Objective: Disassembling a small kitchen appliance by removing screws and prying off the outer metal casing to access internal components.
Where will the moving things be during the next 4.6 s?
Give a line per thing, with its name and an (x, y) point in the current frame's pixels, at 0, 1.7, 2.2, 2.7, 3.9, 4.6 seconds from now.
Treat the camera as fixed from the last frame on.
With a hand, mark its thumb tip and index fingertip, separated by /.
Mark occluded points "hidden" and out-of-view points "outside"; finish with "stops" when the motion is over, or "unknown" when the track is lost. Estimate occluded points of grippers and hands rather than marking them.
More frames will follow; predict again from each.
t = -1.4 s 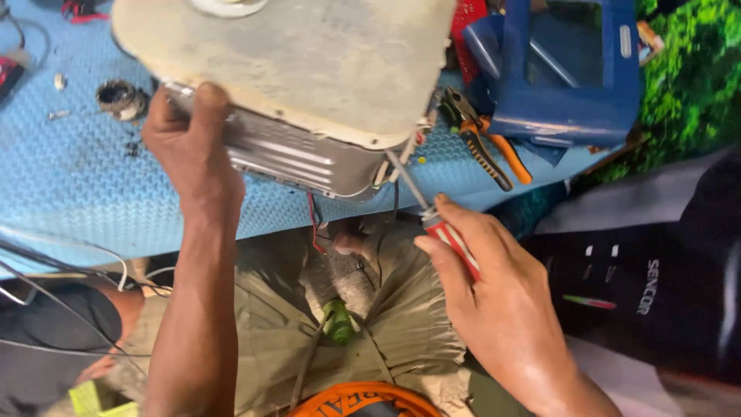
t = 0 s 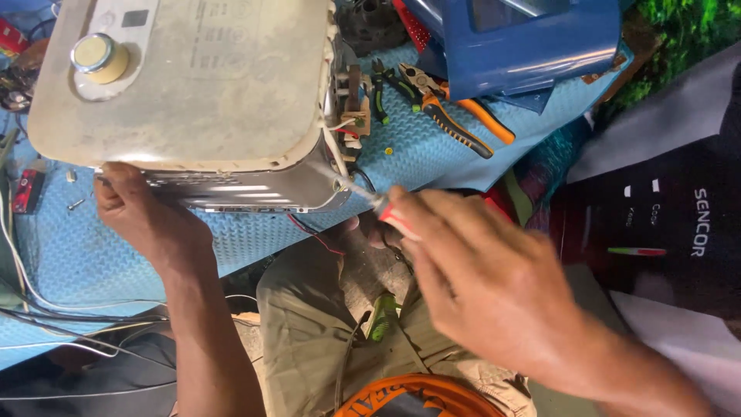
cream and metal kitchen appliance with knobs: (197, 93) (183, 98) (213, 118) (181, 110) (202, 87) (205, 85)
red and white handled screwdriver: (388, 211) hidden (435, 205) (382, 216) (372, 210) (365, 221)
left hand: (115, 166)/(136, 165) (112, 166)/(135, 190) (142, 164)/(155, 187) (102, 196)/(113, 195) (259, 177)/(211, 143) (279, 179)/(235, 121)

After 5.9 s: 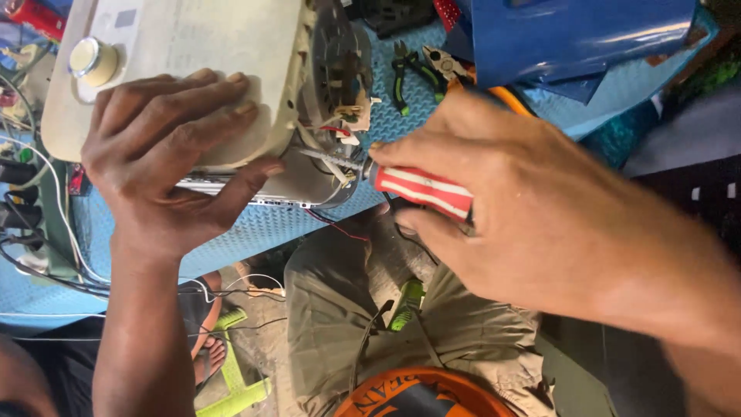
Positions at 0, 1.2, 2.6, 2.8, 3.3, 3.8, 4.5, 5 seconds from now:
cream and metal kitchen appliance with knobs: (208, 64) (220, 87) (195, 88) (184, 92) (187, 96) (193, 120) (185, 132) (202, 113)
red and white handled screwdriver: (382, 177) (377, 193) (350, 211) (345, 205) (306, 223) (284, 283) (274, 267) (277, 281)
left hand: (290, 157)/(254, 113) (100, 24)/(111, 14) (62, 61)/(86, 40) (49, 63)/(76, 35) (48, 60)/(71, 39) (56, 81)/(78, 22) (48, 50)/(58, 8) (150, 287)/(98, 201)
right hand: (419, 212)/(380, 168) (469, 216)/(398, 179) (373, 234)/(367, 209) (370, 233)/(359, 201) (309, 260)/(319, 212) (289, 310)/(297, 273) (281, 298)/(284, 256) (294, 315)/(277, 267)

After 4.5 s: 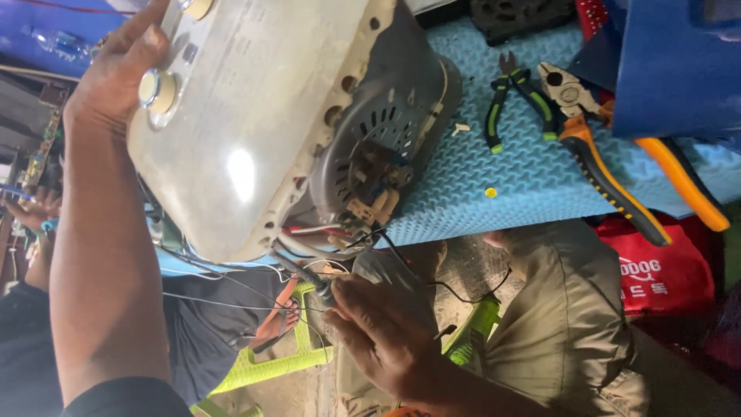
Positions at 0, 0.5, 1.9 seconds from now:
cream and metal kitchen appliance with knobs: (278, 116) (264, 128) (266, 112)
red and white handled screwdriver: (325, 288) (328, 299) (366, 297)
left hand: (157, 45)/outside (195, 308)/(158, 221) (262, 259)/(233, 180)
right hand: (329, 319)/(334, 285) (339, 338)/(330, 286) (366, 322)/(392, 281)

